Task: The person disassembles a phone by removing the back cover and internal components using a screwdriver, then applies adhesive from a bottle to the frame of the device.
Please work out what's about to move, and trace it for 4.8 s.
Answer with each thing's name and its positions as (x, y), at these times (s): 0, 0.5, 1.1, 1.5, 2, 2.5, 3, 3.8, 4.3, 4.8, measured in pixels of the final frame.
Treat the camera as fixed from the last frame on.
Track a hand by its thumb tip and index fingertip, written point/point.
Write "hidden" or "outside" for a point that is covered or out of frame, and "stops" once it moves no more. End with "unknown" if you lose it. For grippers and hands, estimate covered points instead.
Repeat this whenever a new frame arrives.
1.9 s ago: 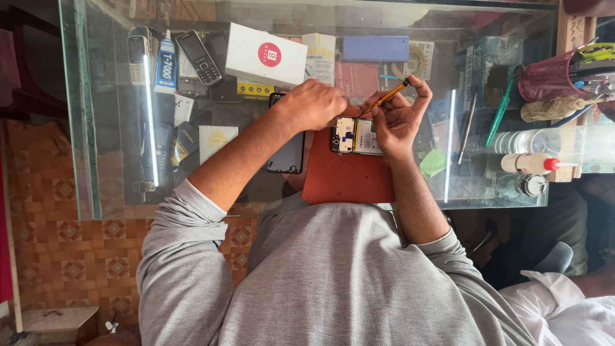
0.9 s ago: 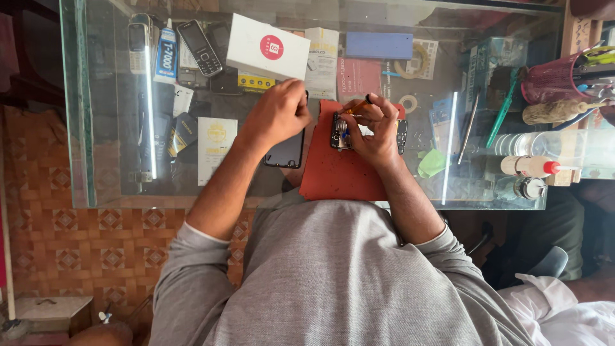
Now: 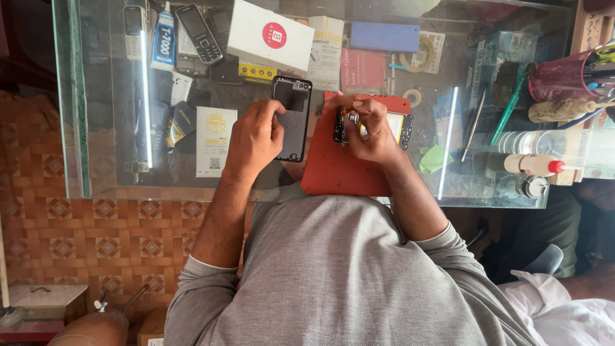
orange precision screwdriver: (354, 116) (352, 104) (357, 102) (394, 94) (371, 106) (348, 122) (357, 109) (367, 145) stops
white phone battery with yellow edges: (392, 127) (398, 125) (382, 126) (375, 127) (379, 130) (388, 120) (388, 120) (395, 119) (378, 124) (380, 125)
left hand: (275, 122)/(278, 112) (336, 143)/(336, 126) (339, 140)/(338, 124) (339, 116)/(338, 106) (335, 109)/(329, 103) (289, 120)/(284, 113) (305, 124)/(306, 118) (340, 144)/(340, 131) (345, 127)/(343, 121) (339, 121)/(335, 118)
right hand: (347, 119)/(355, 105) (345, 110)/(360, 88) (354, 109)/(372, 87) (380, 102)/(418, 77) (365, 117)/(390, 88) (352, 124)/(360, 107) (346, 121)/(364, 98) (355, 129)/(355, 108) (388, 114)/(379, 100) (393, 125)/(391, 118)

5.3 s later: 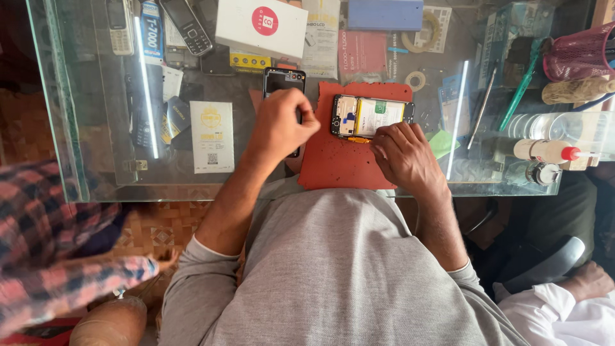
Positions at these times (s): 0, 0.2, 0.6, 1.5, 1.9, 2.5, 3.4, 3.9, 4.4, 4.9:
orange precision screwdriver: (362, 140) (359, 145) (369, 158) (359, 116) (355, 117) (338, 111) (347, 110) (359, 110) (375, 113) (366, 114)
left hand: (311, 115)/(303, 111) (283, 124)/(279, 113) (272, 123)/(274, 114) (334, 138)/(328, 124) (335, 137)/(327, 125) (333, 138)/(328, 124) (334, 138)/(326, 126) (332, 129)/(327, 125) (331, 120)/(326, 112) (303, 112)/(300, 112)
right hand: (373, 147)/(376, 140) (366, 152)/(368, 147) (379, 161)/(362, 155) (351, 121)/(372, 112) (346, 122)/(365, 114) (334, 130)/(348, 120) (339, 120)/(353, 100) (351, 121)/(369, 96) (363, 122)/(394, 95) (357, 123)/(387, 98)

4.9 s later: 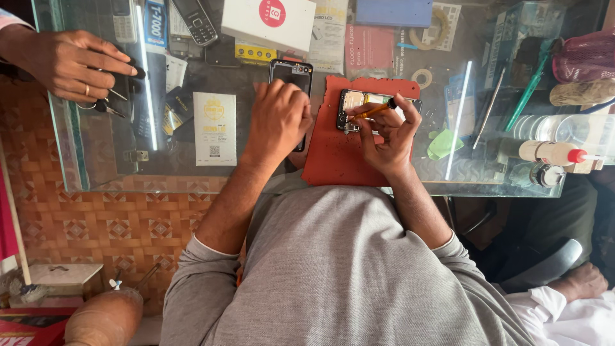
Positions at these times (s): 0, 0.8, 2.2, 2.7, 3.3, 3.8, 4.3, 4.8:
orange precision screwdriver: (372, 111) (345, 119) (354, 108) (355, 113) (410, 89) (404, 89) (403, 89) (401, 81)
white phone battery with yellow edges: (382, 104) (382, 104) (392, 110) (395, 112) (380, 114) (375, 116) stops
left hand: (307, 108)/(304, 108) (314, 97)/(306, 98) (334, 129)/(330, 85) (338, 129)/(331, 86) (338, 129)/(333, 124) (328, 121)/(322, 119) (332, 125)/(322, 113) (309, 119)/(305, 111)
right hand: (362, 120)/(394, 95) (344, 128)/(355, 120) (339, 121)/(357, 101) (348, 130)/(361, 111) (389, 95)/(434, 70) (387, 96)/(430, 69) (386, 96)/(428, 68) (385, 89)/(425, 61)

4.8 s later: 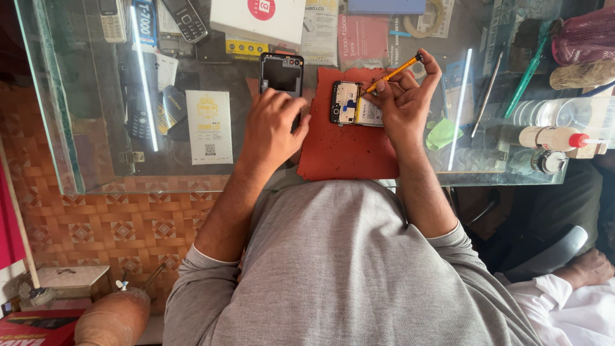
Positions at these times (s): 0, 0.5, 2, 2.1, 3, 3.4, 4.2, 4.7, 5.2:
orange precision screwdriver: (394, 73) (392, 73) (382, 72) (382, 71) (495, 89) stops
opened smartphone frame: (367, 105) (368, 106) (363, 110) (363, 109) (372, 114) (381, 79) (367, 93) (360, 83) (357, 82)
white phone battery with yellow edges: (370, 111) (370, 113) (363, 115) (363, 113) (379, 114) (384, 92) (363, 105) (360, 95) (360, 91)
black and silver motherboard cover: (344, 103) (344, 103) (338, 110) (334, 107) (295, 110) stops
dark phone back cover: (281, 86) (286, 90) (285, 98) stops
left hand: (304, 116)/(300, 107) (320, 122)/(316, 112) (338, 126)/(339, 87) (338, 122)/(335, 85) (346, 138)/(351, 84) (364, 117)/(355, 67) (359, 109)/(360, 93) (355, 103)/(356, 86) (358, 104)/(356, 80)
right hand: (382, 82)/(421, 51) (381, 81)/(419, 52) (370, 81)/(406, 50) (371, 80)/(408, 50) (438, 110)/(452, 84) (363, 123)/(398, 78) (391, 83)/(397, 79) (372, 100)/(384, 90) (379, 95)/(389, 86)

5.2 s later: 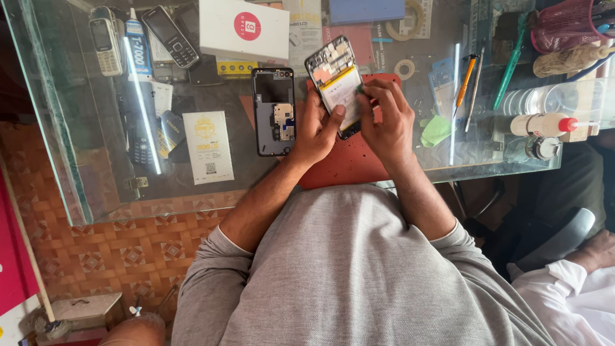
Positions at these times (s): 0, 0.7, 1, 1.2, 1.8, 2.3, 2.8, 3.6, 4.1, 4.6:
opened smartphone frame: (338, 87) (352, 121) (352, 107) (360, 101) (372, 104) (364, 97) (365, 99) (359, 100) (347, 94) (338, 101)
white phone battery with yellow edges: (342, 96) (366, 122) (361, 107) (363, 110) (368, 103) (372, 97) (373, 92) (364, 100) (364, 110) (365, 119)
left hand: (343, 109)/(338, 86) (349, 111)/(352, 91) (342, 101)/(346, 92) (349, 110)/(352, 101) (359, 119)/(360, 105) (351, 109)/(354, 96) (349, 111)/(352, 98) (339, 98)/(345, 94) (326, 95)/(330, 88) (305, 90)/(312, 86)
right hand: (360, 97)/(368, 88) (373, 97)/(373, 94) (365, 99)/(371, 100) (372, 89)/(367, 117) (375, 104)/(368, 121) (364, 111)/(359, 118) (361, 104)/(354, 122) (362, 105)/(361, 127) (370, 115)/(367, 134) (381, 116)/(383, 105)

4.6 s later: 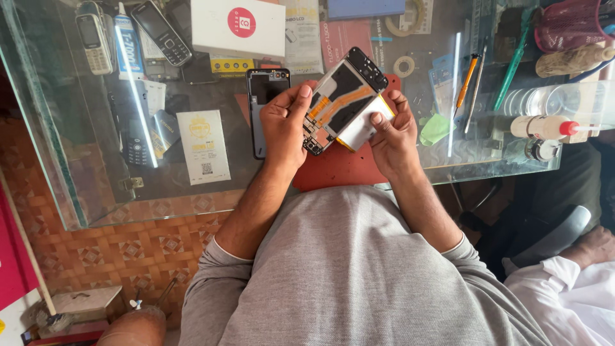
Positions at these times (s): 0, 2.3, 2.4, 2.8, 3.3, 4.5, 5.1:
opened smartphone frame: (338, 100) (333, 142) (336, 143) (338, 98) (343, 110) (328, 97) (339, 110)
white phone battery with yellow edges: (365, 124) (427, 25) (447, 33) stops
left hand: (305, 89)/(312, 85) (305, 92)/(326, 105) (306, 86)/(325, 97) (295, 75)/(337, 74) (320, 92)/(345, 88) (299, 83)/(334, 64) (326, 103)/(322, 57)
right hand: (382, 115)/(384, 104) outside unknown

